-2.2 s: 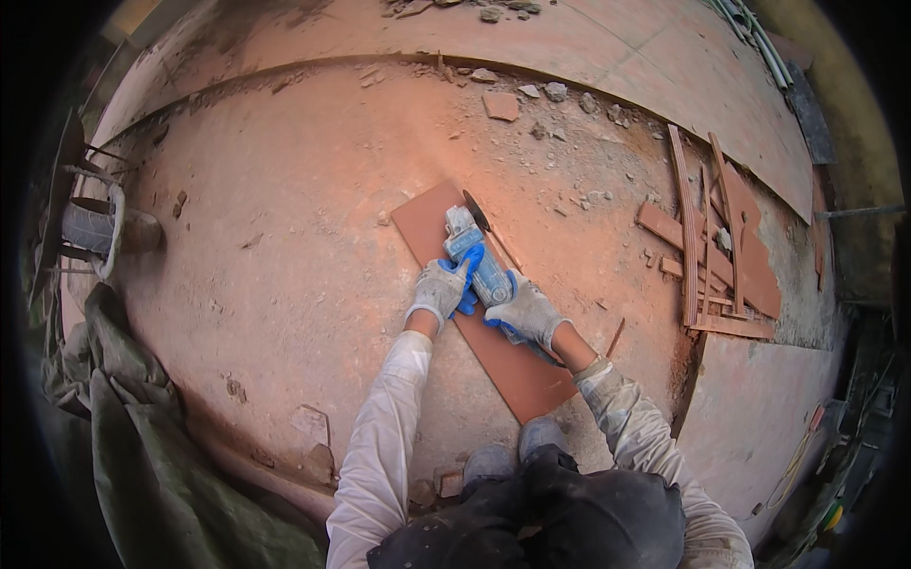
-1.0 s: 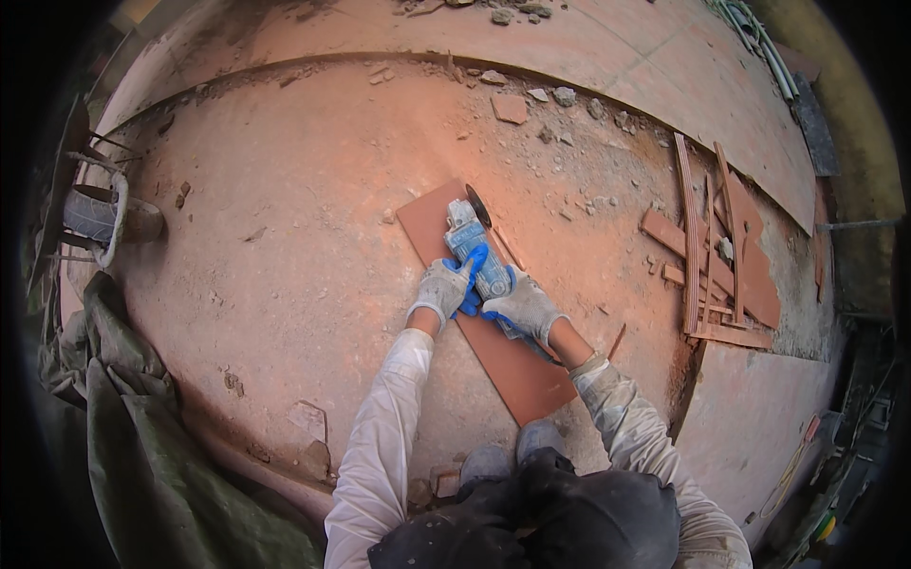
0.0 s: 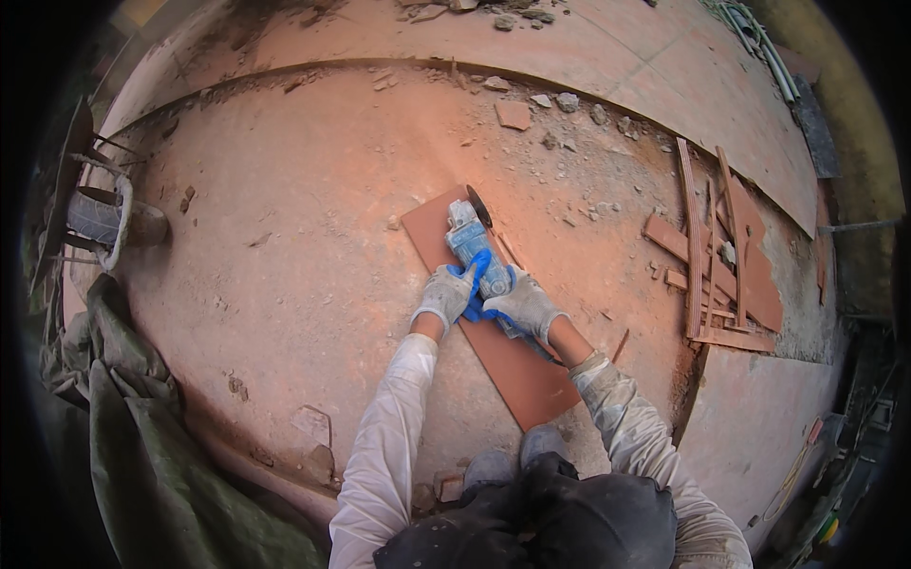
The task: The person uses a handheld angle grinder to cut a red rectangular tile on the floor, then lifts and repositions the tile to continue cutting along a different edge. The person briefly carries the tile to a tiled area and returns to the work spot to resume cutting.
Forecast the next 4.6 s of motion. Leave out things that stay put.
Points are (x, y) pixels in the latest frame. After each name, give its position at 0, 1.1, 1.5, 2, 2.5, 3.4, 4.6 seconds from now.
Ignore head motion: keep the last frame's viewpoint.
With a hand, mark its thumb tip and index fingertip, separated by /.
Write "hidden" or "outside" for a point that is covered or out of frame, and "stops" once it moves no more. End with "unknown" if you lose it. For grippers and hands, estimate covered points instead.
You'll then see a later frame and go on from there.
blue angle grinder: (477, 252) (473, 246) (472, 244) (470, 240) (468, 239) (461, 236) (439, 301)
left hand: (489, 255)/(475, 294) (483, 251)/(472, 287) (481, 251)/(473, 286) (481, 249)/(474, 285) (479, 246)/(475, 289) (472, 244)/(473, 289) (419, 286)/(447, 279)
right hand: (485, 307)/(497, 284) (480, 299)/(494, 277) (479, 295)/(490, 274) (476, 291)/(485, 275) (471, 288)/(486, 273) (468, 288)/(484, 268) (459, 375)/(476, 302)

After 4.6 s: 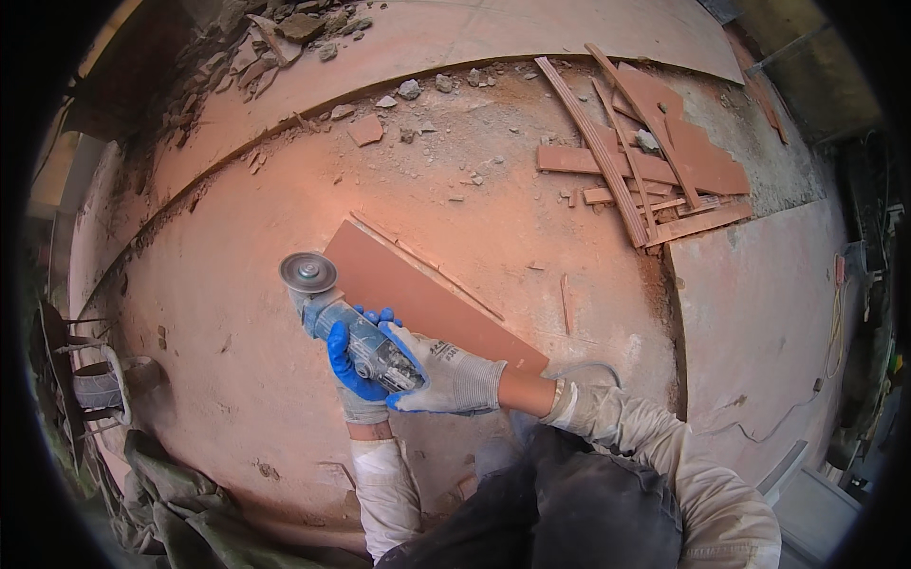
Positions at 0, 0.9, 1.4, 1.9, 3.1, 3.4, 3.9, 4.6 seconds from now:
blue angle grinder: (356, 333) (355, 368) (503, 322) (707, 293) stops
red rectangular tile: (427, 304) (427, 304) (427, 304) (427, 304) (420, 334) (423, 333) (418, 326) (381, 390)
left hand: (336, 329)/(361, 310) (327, 357)/(358, 339) (515, 333)/(529, 304) (401, 337)/(358, 332) (346, 234)/(318, 234) (347, 230)/(323, 234) (336, 225)/(312, 244) (236, 333)/(231, 318)
right hand: (395, 391)/(381, 321) (449, 437)/(400, 409) (532, 399)/(529, 329) (682, 324)/(705, 313) (665, 342)/(687, 321) (536, 408)/(550, 371) (531, 397)/(548, 365) (492, 434)/(471, 369)

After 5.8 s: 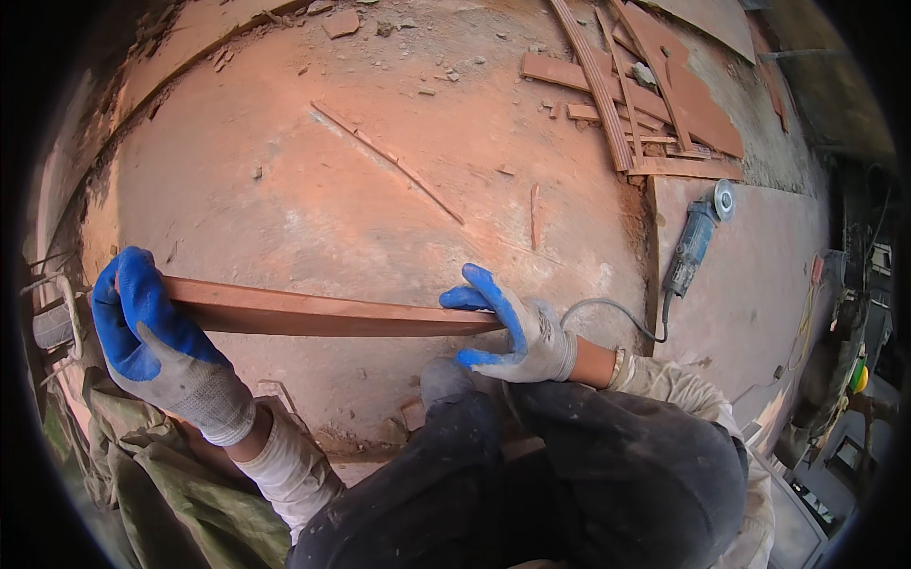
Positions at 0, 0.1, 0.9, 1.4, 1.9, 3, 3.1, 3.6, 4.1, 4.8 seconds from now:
red rectangular tile: (327, 314) (327, 316) (326, 210) (428, 96) hidden hidden hidden hidden hidden hidden
left hand: (140, 275)/(136, 251) (132, 281)/(134, 252) (139, 182)/(116, 162) (439, 175)/(390, 115) unknown
right hand: (464, 362)/(455, 279) (470, 358)/(461, 284) (430, 244)/(432, 229) (578, 90)/(563, 102) unknown

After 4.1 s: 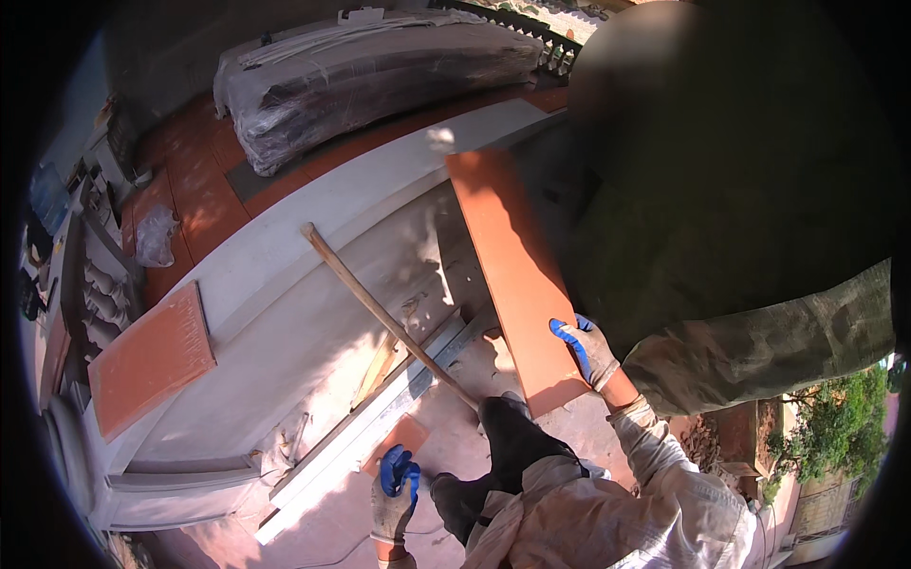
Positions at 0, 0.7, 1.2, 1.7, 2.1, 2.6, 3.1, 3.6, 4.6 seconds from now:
red rectangular tile: (521, 282) (563, 234) (569, 230) (576, 223) (587, 195) (605, 197) (614, 174) (605, 130) (589, 117)
left hand: (411, 468)/(401, 446) (444, 184)/(426, 151) (440, 188)/(422, 155) (443, 187)/(423, 156) (432, 194)/(412, 161) (432, 185)/(414, 155) (445, 173)/(426, 144) (493, 137)/(466, 118) (552, 130)/(526, 105)
right hand: (554, 324)/(548, 323) (580, 261)/(574, 259) (575, 245)/(567, 247) (585, 234)/(577, 234) (596, 210)/(590, 211) (615, 211)/(610, 212) (622, 183)/(619, 187) (612, 132)/(610, 135) (599, 113)/(595, 117)

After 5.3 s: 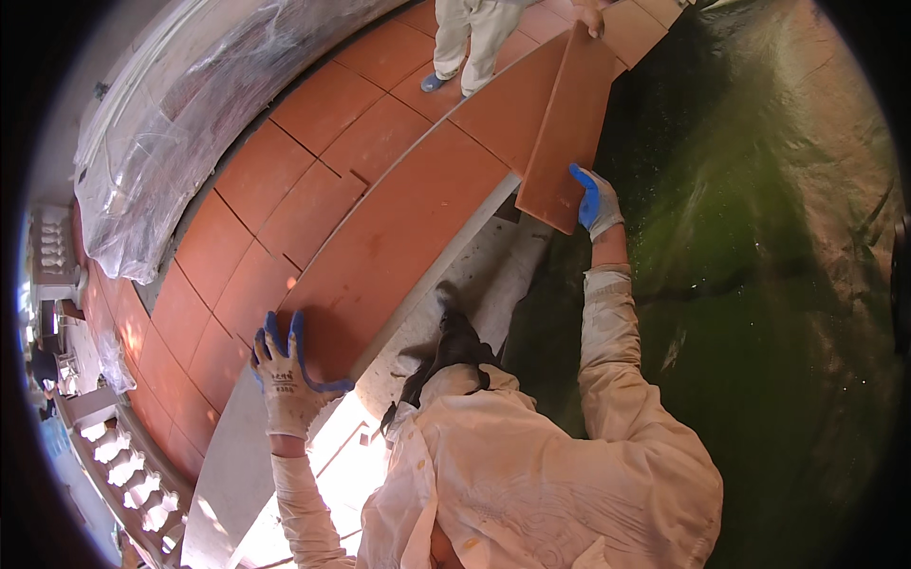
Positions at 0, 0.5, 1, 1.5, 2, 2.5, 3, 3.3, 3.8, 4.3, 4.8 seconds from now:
red rectangular tile: (571, 125) (568, 100) (321, 154) (321, 154) (321, 154) (321, 154) (321, 154) hidden hidden hidden hidden
red rectangular tile: (390, 245) (378, 271) (380, 322) (380, 365) (311, 393) (294, 406) (307, 400) (293, 421) (301, 445) (293, 507) outside
left hand: (346, 388)/(293, 314) (346, 413)/(289, 351) (376, 452)/(310, 402) (390, 485)/(322, 440) (382, 524)/(303, 515) (403, 518)/(323, 526) (408, 508)/(339, 525) (391, 508)/(336, 528) outside outside outside
right hand: (575, 165)/(570, 162) (598, 166)/(575, 163) (464, 290)/(431, 296) (421, 332)/(400, 328) (357, 409)/(344, 409) (326, 421)/(319, 430) (329, 401)/(324, 415) (308, 395)/(296, 412) (252, 450)/(254, 454) (265, 526)/(271, 521) outside

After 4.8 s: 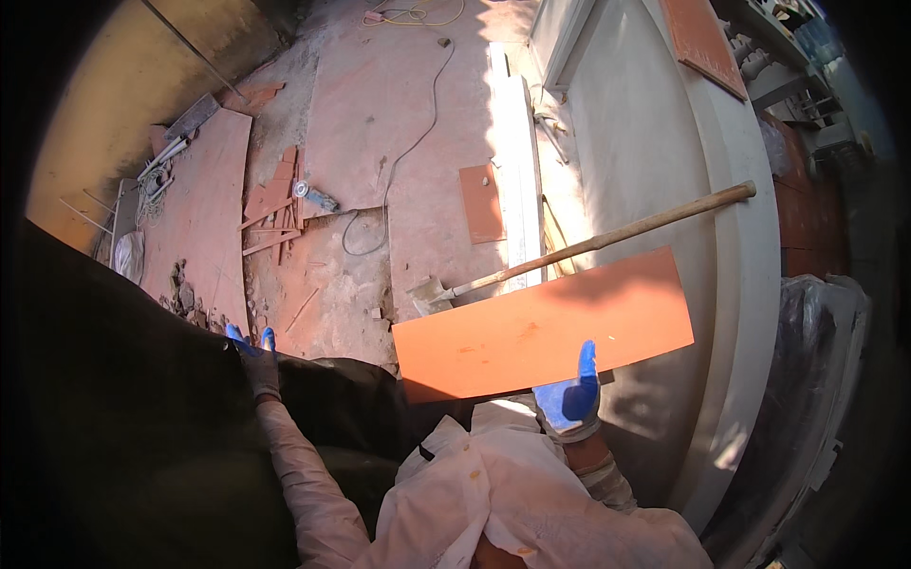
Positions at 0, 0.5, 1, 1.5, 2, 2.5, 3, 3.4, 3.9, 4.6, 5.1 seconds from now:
red rectangular tile: (547, 331) (483, 203) (369, 99) (262, 117) (237, 103) (226, 213) (299, 313) (332, 307) (328, 315) stops
left hand: (266, 330)/(234, 322) (262, 389)/(252, 406) (396, 347)/(408, 348) (392, 274)/(402, 275) (401, 181)/(412, 185) (308, 273)/(315, 289) (315, 308)/(316, 313) (340, 312)/(339, 315) (336, 320)/(335, 323) (369, 283)/(353, 309) (364, 288)/(350, 313)
right hand: (594, 344)/(560, 322) (546, 188)/(509, 180) (400, 42)/(389, 56) (257, 74)/(257, 95) (225, 79)/(230, 93) (208, 204)/(221, 210) (284, 310)/(293, 307) (332, 290)/(335, 290) (334, 291)/(333, 293) (346, 283)/(336, 283) (336, 263)/(331, 259)

